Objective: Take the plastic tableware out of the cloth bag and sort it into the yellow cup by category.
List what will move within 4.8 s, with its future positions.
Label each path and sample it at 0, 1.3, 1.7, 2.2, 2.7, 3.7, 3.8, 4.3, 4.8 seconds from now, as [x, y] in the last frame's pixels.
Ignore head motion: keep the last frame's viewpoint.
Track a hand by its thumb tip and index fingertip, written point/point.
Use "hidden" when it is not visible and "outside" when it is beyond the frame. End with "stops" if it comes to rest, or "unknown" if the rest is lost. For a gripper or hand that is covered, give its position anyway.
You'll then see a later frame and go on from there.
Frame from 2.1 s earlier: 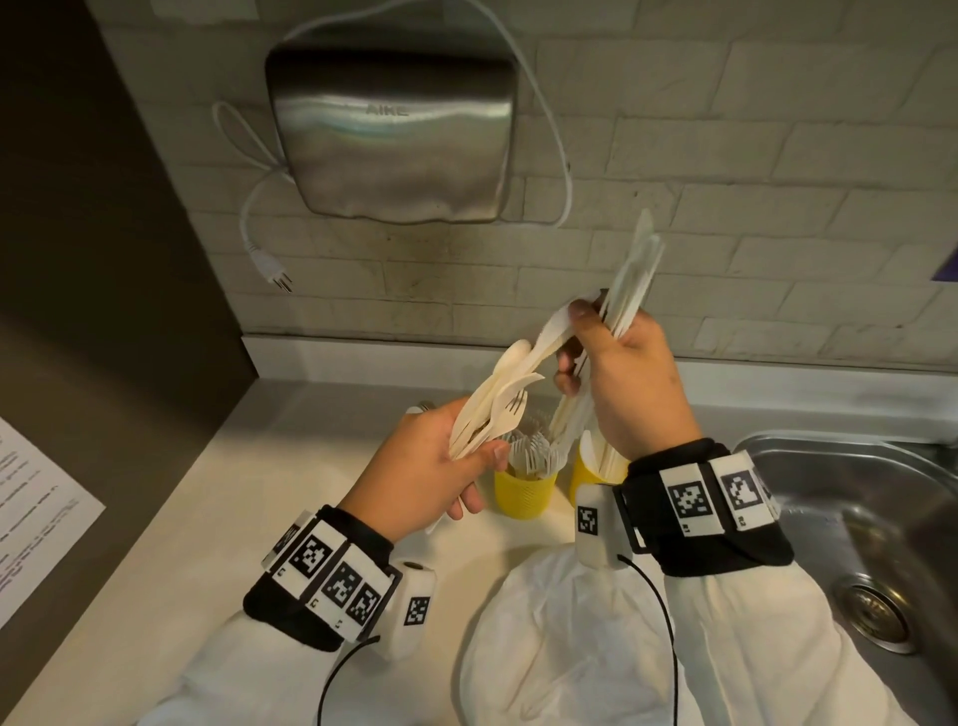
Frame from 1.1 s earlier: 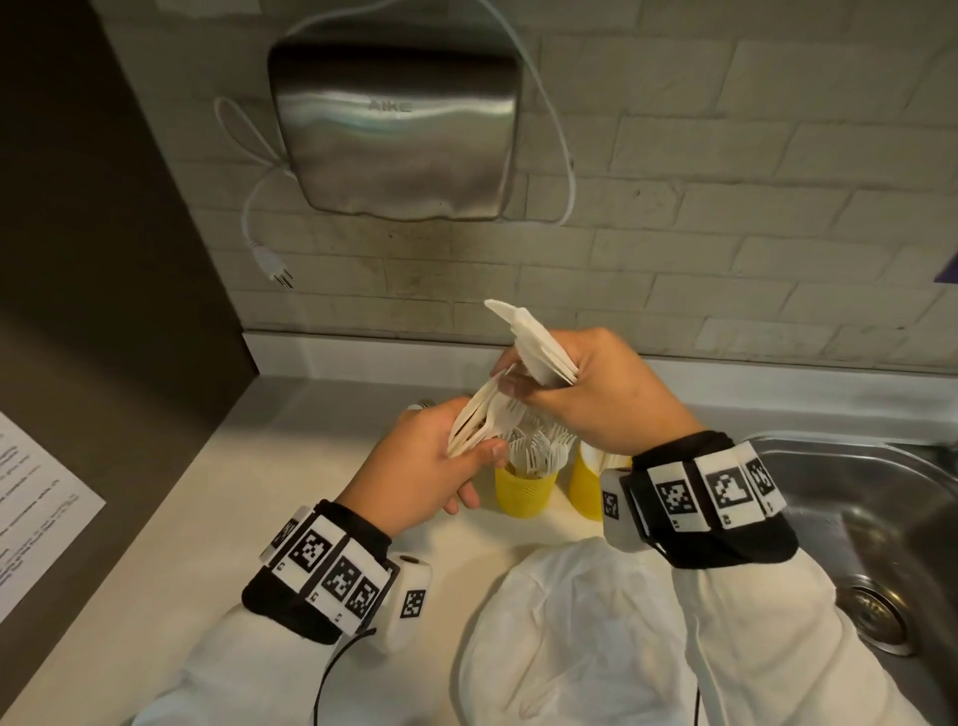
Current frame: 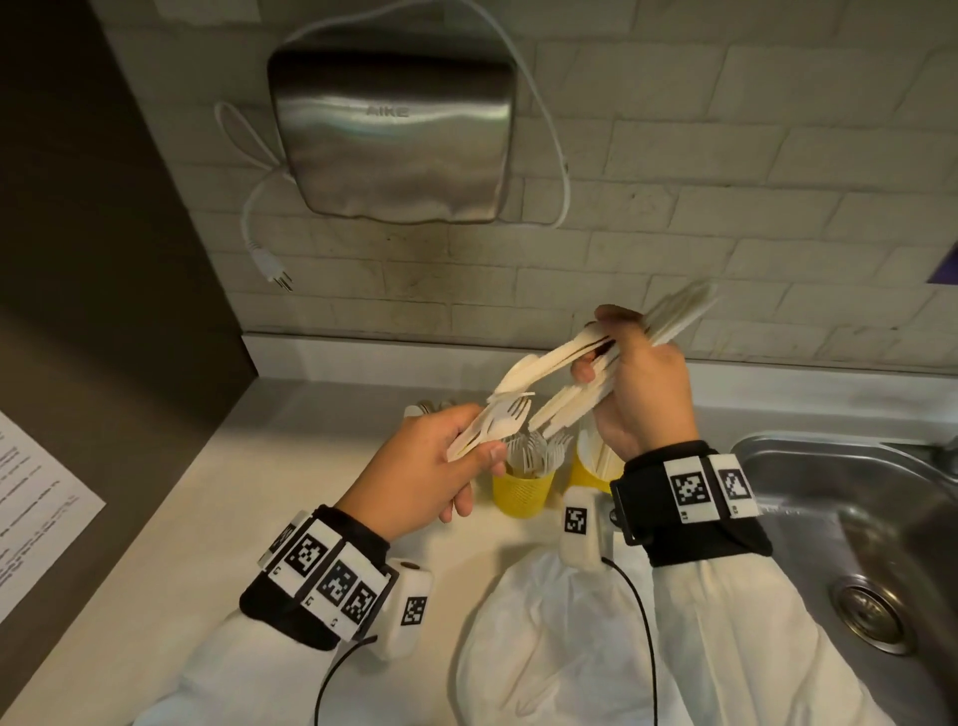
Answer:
bunch of white plastic knives: [621, 356] [613, 341] [593, 351] [534, 377] [576, 385] [606, 433] hidden hidden hidden
white plastic forks: [473, 440] [452, 443] [452, 443] [458, 455] [491, 459] [552, 442] stops
white plastic spoon: hidden [467, 418] [463, 418] [464, 435] [497, 429] [573, 414] [574, 414] [577, 413] [620, 382]
left hand: [500, 441]/[508, 442] [499, 410]/[505, 418] [488, 401]/[473, 434] [488, 418]/[490, 447] [522, 414]/[519, 448] [592, 417]/[557, 455] [592, 417]/[555, 459] [580, 413]/[570, 448] [576, 407]/[600, 426]
right hand: [598, 327]/[597, 319] [594, 299]/[601, 296] [548, 309]/[559, 328] [485, 361]/[499, 404] [540, 369]/[544, 404] [595, 425]/[619, 398] [595, 422]/[617, 383] [632, 370]/[633, 330] [671, 339]/[667, 342]

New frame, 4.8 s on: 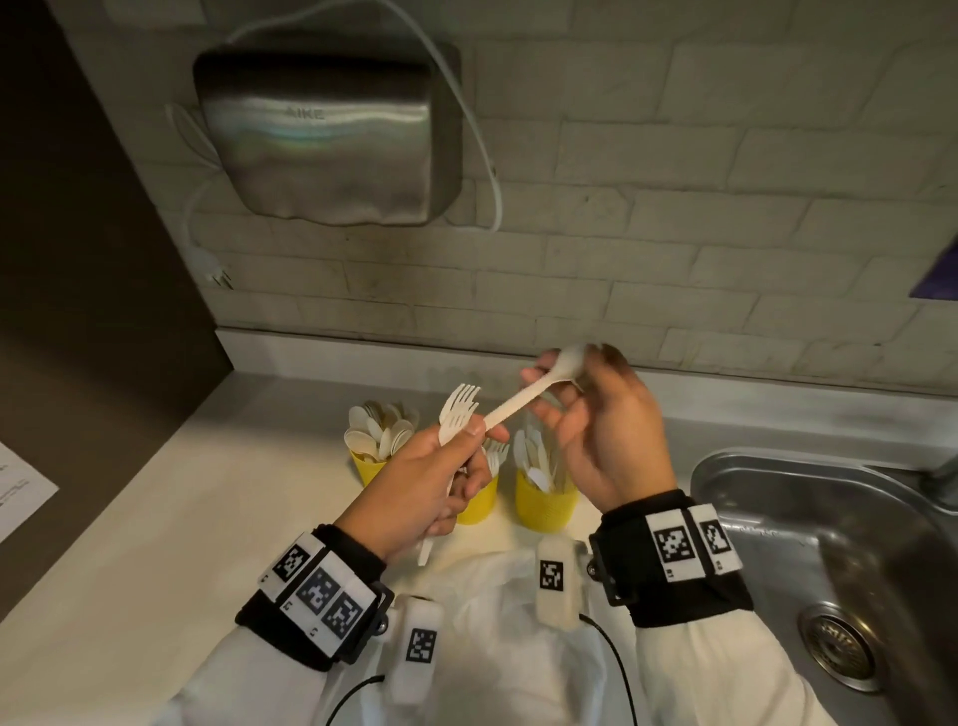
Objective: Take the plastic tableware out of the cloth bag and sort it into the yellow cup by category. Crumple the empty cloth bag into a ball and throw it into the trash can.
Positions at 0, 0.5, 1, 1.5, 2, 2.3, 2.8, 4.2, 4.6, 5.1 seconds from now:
white plastic forks: [446, 457] [457, 457] [498, 405] [475, 441] hidden hidden hidden hidden hidden hidden
white plastic spoon: [527, 394] [527, 417] [562, 390] [502, 406] [522, 450] [512, 452] [439, 406] [379, 456] hidden hidden
left hand: [476, 418]/[504, 438] [486, 420]/[512, 436] [451, 418]/[472, 430] [434, 485]/[458, 474] [452, 483]/[456, 476] [447, 481]/[452, 479] [447, 455]/[453, 425] [368, 474]/[375, 469] [365, 474]/[370, 468] [435, 632]/[424, 584]
right hand: [582, 350]/[573, 353] [483, 407]/[477, 407] [524, 367]/[516, 370] [482, 400]/[491, 392] [472, 446]/[463, 420] [466, 462]/[456, 452] [446, 380]/[422, 375] [398, 464]/[387, 451] [458, 460]/[452, 466] [554, 633]/[595, 606]

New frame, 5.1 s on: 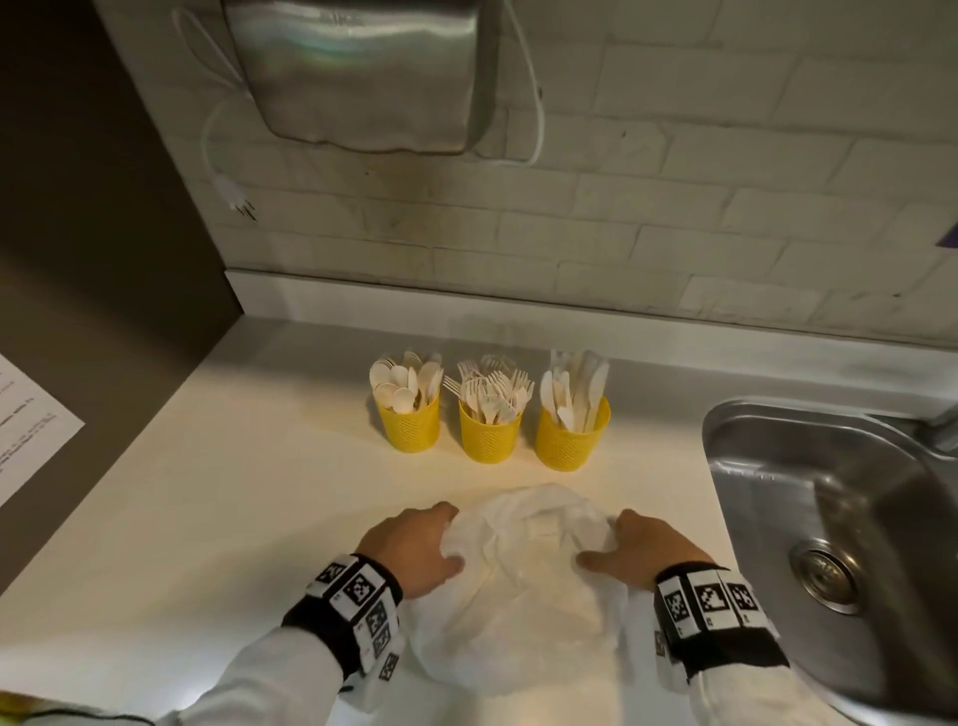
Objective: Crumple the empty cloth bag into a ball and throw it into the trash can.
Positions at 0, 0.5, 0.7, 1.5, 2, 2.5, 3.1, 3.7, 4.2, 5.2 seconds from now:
white cloth bag: [518, 587] [553, 413] [575, 392] [562, 454] [539, 420] [531, 405] [508, 408] [517, 424] [526, 426] [509, 387]
left hand: [466, 557]/[452, 516] [533, 447]/[561, 442] [523, 396]/[510, 358] [575, 432]/[574, 422] [537, 412]/[545, 378] [523, 417]/[528, 378] [506, 388]/[520, 388] [509, 427]/[516, 402] [521, 398]/[534, 429] [505, 343]/[547, 372]
right hand: [578, 558]/[613, 536] [544, 453]/[549, 404] [588, 403]/[587, 349] [583, 418]/[575, 420] [560, 415]/[552, 400] [556, 387]/[543, 356] [556, 428]/[526, 420] [525, 412]/[532, 413] [537, 384]/[547, 401] [490, 395]/[502, 327]

